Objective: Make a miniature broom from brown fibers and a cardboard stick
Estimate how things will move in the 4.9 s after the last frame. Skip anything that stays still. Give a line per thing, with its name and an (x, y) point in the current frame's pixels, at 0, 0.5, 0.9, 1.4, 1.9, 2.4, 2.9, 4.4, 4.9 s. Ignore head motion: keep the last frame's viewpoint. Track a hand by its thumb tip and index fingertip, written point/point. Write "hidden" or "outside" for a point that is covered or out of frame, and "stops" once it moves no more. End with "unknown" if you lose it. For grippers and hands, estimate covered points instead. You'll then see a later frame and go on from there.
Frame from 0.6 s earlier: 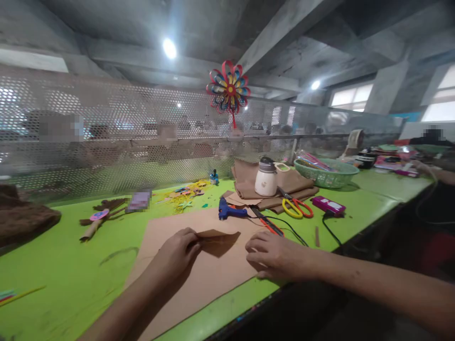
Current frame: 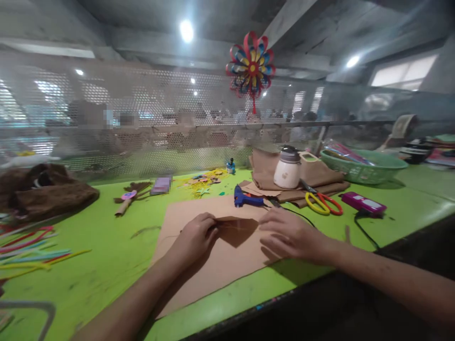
small brown paper sheet: (236, 224) (226, 206) (236, 191) (222, 268) (230, 244) (230, 261) stops
brown cardboard stick: hidden (211, 220) (205, 220) (208, 222) (207, 221) (208, 222) (208, 219) (215, 237) (215, 234)
thin yellow fiber strand: hidden hidden hidden hidden hidden (221, 218) (222, 215) (239, 228) (241, 235)
left hand: (218, 228)/(222, 229) (213, 224)/(218, 222) (206, 226)/(212, 224) (211, 228)/(213, 229) (211, 225)/(211, 228) (213, 222)/(210, 231) (211, 219)/(210, 230) (216, 241)/(216, 244) (218, 238)/(219, 241)
right hand: (267, 238)/(262, 237) (240, 208)/(235, 212) (249, 204)/(240, 201) (247, 245)/(228, 255) (243, 233)/(237, 240) (238, 232)/(236, 242) (238, 231)/(234, 236) (261, 229)/(268, 237) (251, 203)/(247, 203)

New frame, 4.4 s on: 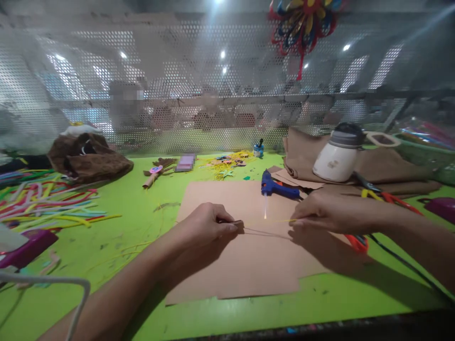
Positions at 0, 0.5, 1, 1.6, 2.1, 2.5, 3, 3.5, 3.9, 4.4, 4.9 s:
blue hot glue gun: (275, 187) (269, 184) (279, 169) (281, 187) (285, 201) (278, 205) (274, 208) stops
thin yellow fiber strand: (267, 220) (267, 227) (266, 229) (261, 223) (261, 225) stops
right hand: (299, 227)/(307, 238) (282, 191)/(277, 190) (284, 179)/(279, 168) (281, 194)/(275, 204) (286, 210)/(284, 223) (282, 214)/(285, 230) (281, 214)/(289, 232) (277, 214)/(286, 232) (279, 215)/(281, 228) (278, 216)/(279, 227) (276, 216)/(274, 226)

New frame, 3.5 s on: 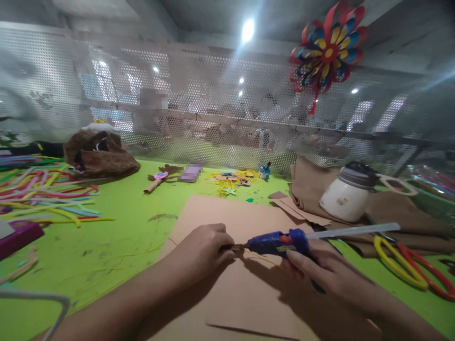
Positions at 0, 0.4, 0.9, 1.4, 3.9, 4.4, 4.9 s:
right hand: (285, 252)/(292, 275) (286, 253)/(286, 269) (284, 253)/(283, 266) (283, 253)/(278, 264) (283, 266)/(267, 257) (290, 250)/(291, 265) (291, 252)/(302, 277)

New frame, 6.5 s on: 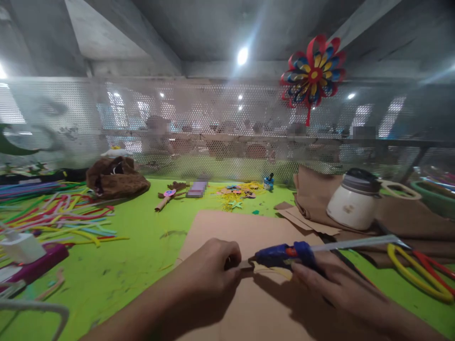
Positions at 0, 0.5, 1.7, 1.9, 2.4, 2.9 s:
right hand: (295, 268)/(284, 260) (294, 267)/(287, 268) (297, 266)/(292, 276) (293, 267)/(285, 277) (295, 265)/(284, 263) (298, 268)/(290, 271)

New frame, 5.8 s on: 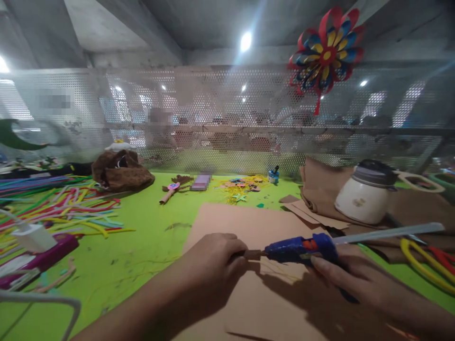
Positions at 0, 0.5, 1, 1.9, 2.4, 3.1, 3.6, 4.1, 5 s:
right hand: (308, 258)/(319, 283) (306, 260)/(296, 264) (306, 264)/(296, 266) (309, 260)/(295, 247) (307, 264)/(292, 257) (303, 265)/(289, 269) (305, 264)/(287, 257) (301, 266)/(286, 261) (302, 267)/(289, 271)

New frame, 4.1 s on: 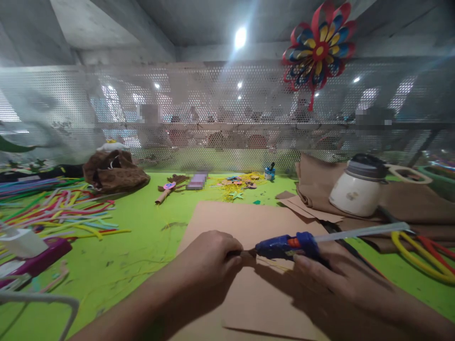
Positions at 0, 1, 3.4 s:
blue hot glue gun: (290, 247) (291, 250) (297, 216)
right hand: (295, 260)/(281, 256) (296, 261)/(284, 265) (299, 230)/(296, 233)

